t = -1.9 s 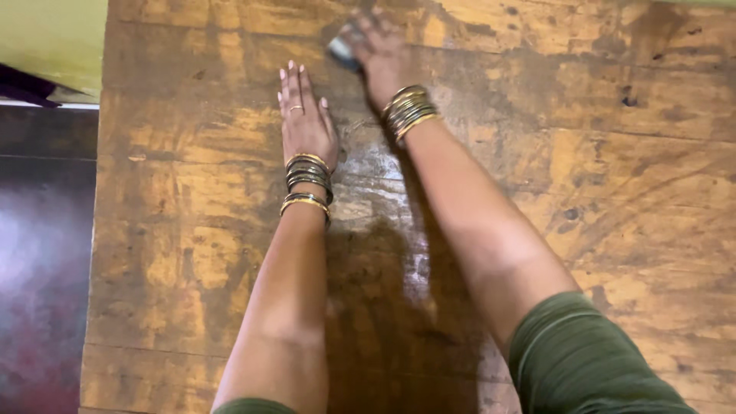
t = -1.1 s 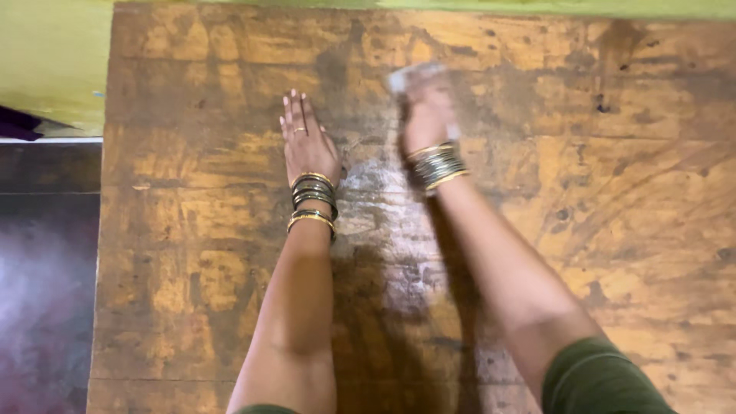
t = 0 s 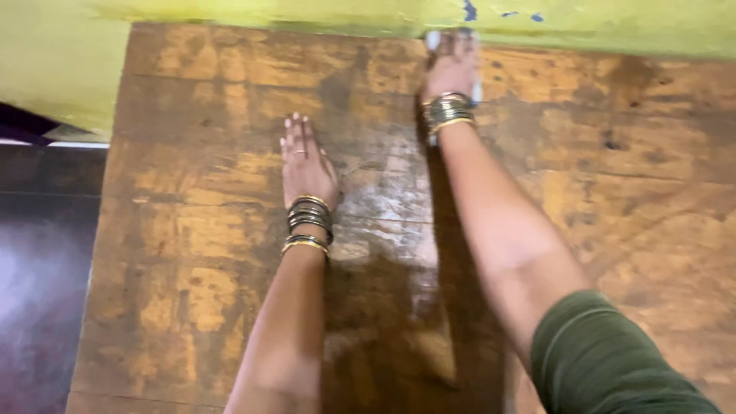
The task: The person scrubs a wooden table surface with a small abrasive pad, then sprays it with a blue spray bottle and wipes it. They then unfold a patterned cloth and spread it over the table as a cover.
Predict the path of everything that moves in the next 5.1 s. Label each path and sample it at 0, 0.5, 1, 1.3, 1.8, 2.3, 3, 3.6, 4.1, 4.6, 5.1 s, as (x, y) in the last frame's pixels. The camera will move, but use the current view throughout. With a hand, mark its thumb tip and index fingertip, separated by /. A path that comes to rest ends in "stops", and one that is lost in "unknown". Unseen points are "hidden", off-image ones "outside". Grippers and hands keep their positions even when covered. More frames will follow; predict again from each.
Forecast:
small grey striped scrubbing pad: (449, 48) (398, 107) (697, 247) (593, 263) (540, 383) (603, 413) outside outside outside outside outside
left hand: (322, 150)/(302, 115) (321, 149)/(302, 114) (377, 184)/(352, 150) (603, 351)/(598, 311) outside outside/(711, 403) outside outside outside outside outside
right hand: (438, 64)/(444, 51) (420, 131)/(392, 102) (679, 251)/(696, 242) (578, 277)/(602, 255) (522, 409)/(531, 371) outside/(610, 404) outside outside outside outside outside

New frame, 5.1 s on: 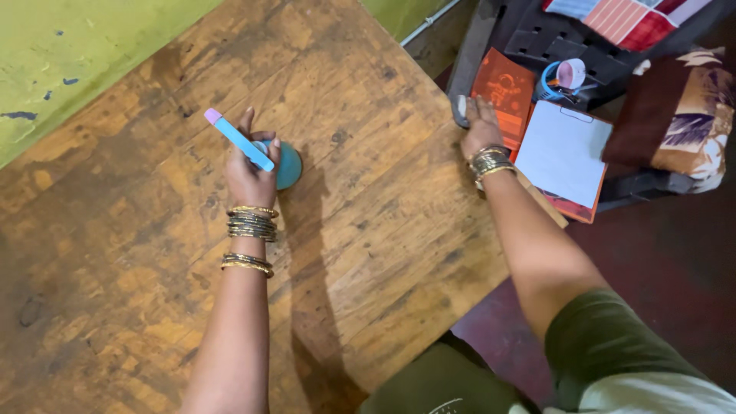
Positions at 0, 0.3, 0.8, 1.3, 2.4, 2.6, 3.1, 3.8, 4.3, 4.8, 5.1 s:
small grey striped scrubbing pad: (467, 112) (392, 120) (410, 74) (303, 120) outside (252, 50) (226, 13) outside (405, 72) (468, 139) (504, 172)
blue spray bottle with pink nozzle: (269, 159) (266, 156) (264, 159) (226, 129) (212, 111) (209, 113) (199, 104) (207, 112) (232, 129) (374, 167) (396, 185)
left hand: (277, 143)/(248, 111) (271, 137)/(246, 108) (268, 138)/(262, 131) (228, 109)/(218, 104) (220, 99)/(171, 67) (219, 102)/(174, 70) (208, 97)/(169, 68) (212, 98)/(171, 71) (237, 110)/(197, 80) (386, 156)/(375, 121) (408, 175)/(402, 149)
right hand: (466, 132)/(463, 100) (378, 140)/(381, 125) (417, 97)/(402, 62) (324, 130)/(304, 116) (339, 11)/outside (250, 61)/(252, 42) (224, 12)/outside (351, 8)/outside (415, 90)/(403, 57) (477, 160)/(469, 126) (509, 194)/(508, 161)

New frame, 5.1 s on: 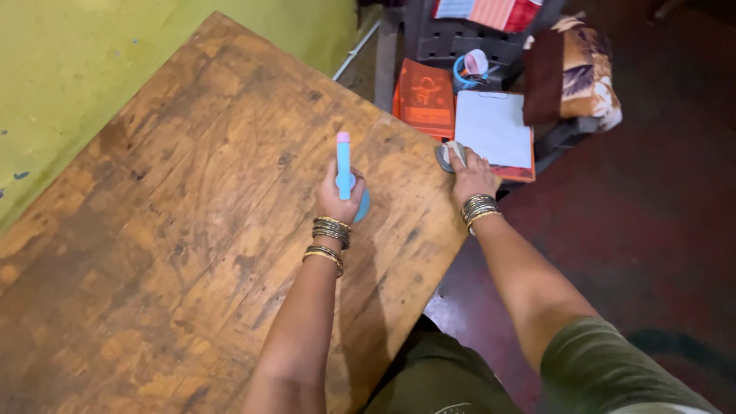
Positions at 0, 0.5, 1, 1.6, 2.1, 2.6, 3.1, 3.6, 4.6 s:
small grey striped scrubbing pad: (452, 156) (489, 187) (434, 235) (421, 92) (425, 52) (397, 10) (396, 29) (391, 30) (399, 23)
blue spray bottle with pink nozzle: (352, 189) (359, 195) (357, 187) (358, 108) (378, 30) (388, 26) (392, 28) (383, 30) (389, 27)
left hand: (361, 177)/(348, 156) (368, 182)/(346, 147) (373, 187)/(351, 156) (378, 121)/(361, 100) (395, 45)/(379, 33) (405, 45)/(383, 28) (415, 50)/(383, 30) (403, 59)/(369, 25) (370, 86)/(336, 55)
right hand: (462, 175)/(453, 146) (480, 205)/(491, 174) (449, 239)/(444, 227) (430, 88)/(426, 89) (441, 45)/(441, 37) (406, 25)/(405, 11) (403, 45)/(397, 26) (399, 41)/(401, 17) (440, 49)/(440, 37)

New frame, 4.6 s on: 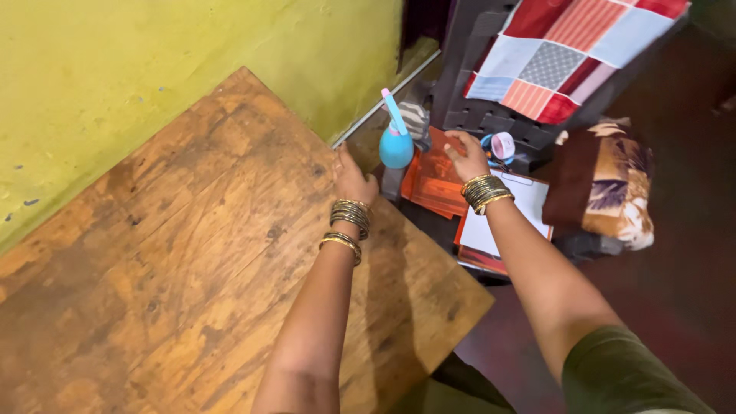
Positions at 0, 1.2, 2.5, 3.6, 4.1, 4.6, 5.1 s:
red and blue patchwork cloth: (558, 58) (558, 58) (569, 29) (555, 40) (348, 92) (255, 211) (269, 207)
left hand: (369, 176)/(339, 142) (511, 82)/(516, 19) outside outside (268, 72)/(264, 39) (184, 231)/(142, 225) (290, 248)/(283, 235)
right hand: (446, 147)/(448, 135) (579, 86)/(586, 64) outside outside outside (278, 130)/(265, 121) (310, 210)/(326, 194)

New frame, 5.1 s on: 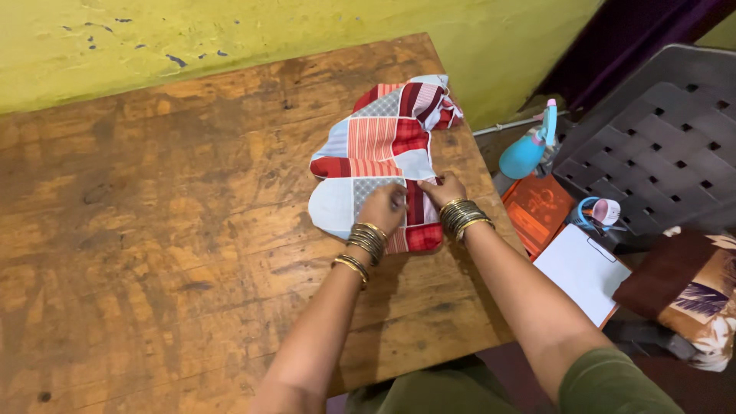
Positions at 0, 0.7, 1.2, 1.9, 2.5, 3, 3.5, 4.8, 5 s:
red and blue patchwork cloth: (382, 161) (389, 163) (392, 160) (398, 188) (389, 199) (337, 216) (306, 208) (308, 203) (313, 198)
left hand: (403, 203)/(401, 189) (407, 203)/(406, 195) (387, 192)/(374, 194) (342, 197)/(333, 195) (331, 224)/(335, 214) (213, 171)/(233, 165) (168, 213)/(181, 181) (320, 211)/(325, 213) (318, 200)/(325, 201)
right hand: (421, 182)/(438, 177) (431, 180)/(429, 177) (414, 178)/(406, 185) (421, 196)/(430, 183) (434, 134)/(437, 132) (398, 156)/(399, 145) (335, 86)/(329, 60) (375, 163)/(372, 145) (408, 115)/(407, 113)

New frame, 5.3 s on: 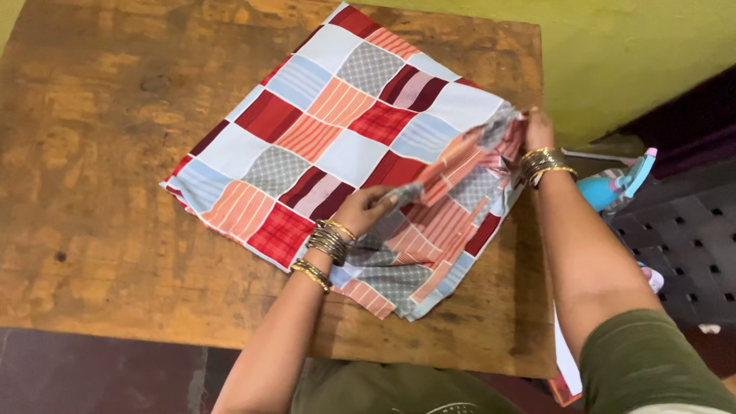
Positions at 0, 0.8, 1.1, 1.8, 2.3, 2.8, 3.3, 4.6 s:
red and blue patchwork cloth: (357, 167) (354, 178) (351, 171) (335, 168) (277, 127) (305, 133) (326, 147) (313, 165)
left hand: (394, 203)/(394, 194) (440, 217)/(382, 166) (344, 196)/(334, 177) (281, 137)/(274, 102) outside (326, 176)/(325, 140) (355, 196)/(351, 166) (302, 233)/(293, 237)
right hand: (527, 108)/(516, 120) (448, 105)/(447, 95) (442, 85)/(441, 68) (289, 126)/(278, 100) (341, 107)/(338, 95) (406, 136)/(405, 124) (494, 159)/(496, 136) (489, 187)/(506, 191)

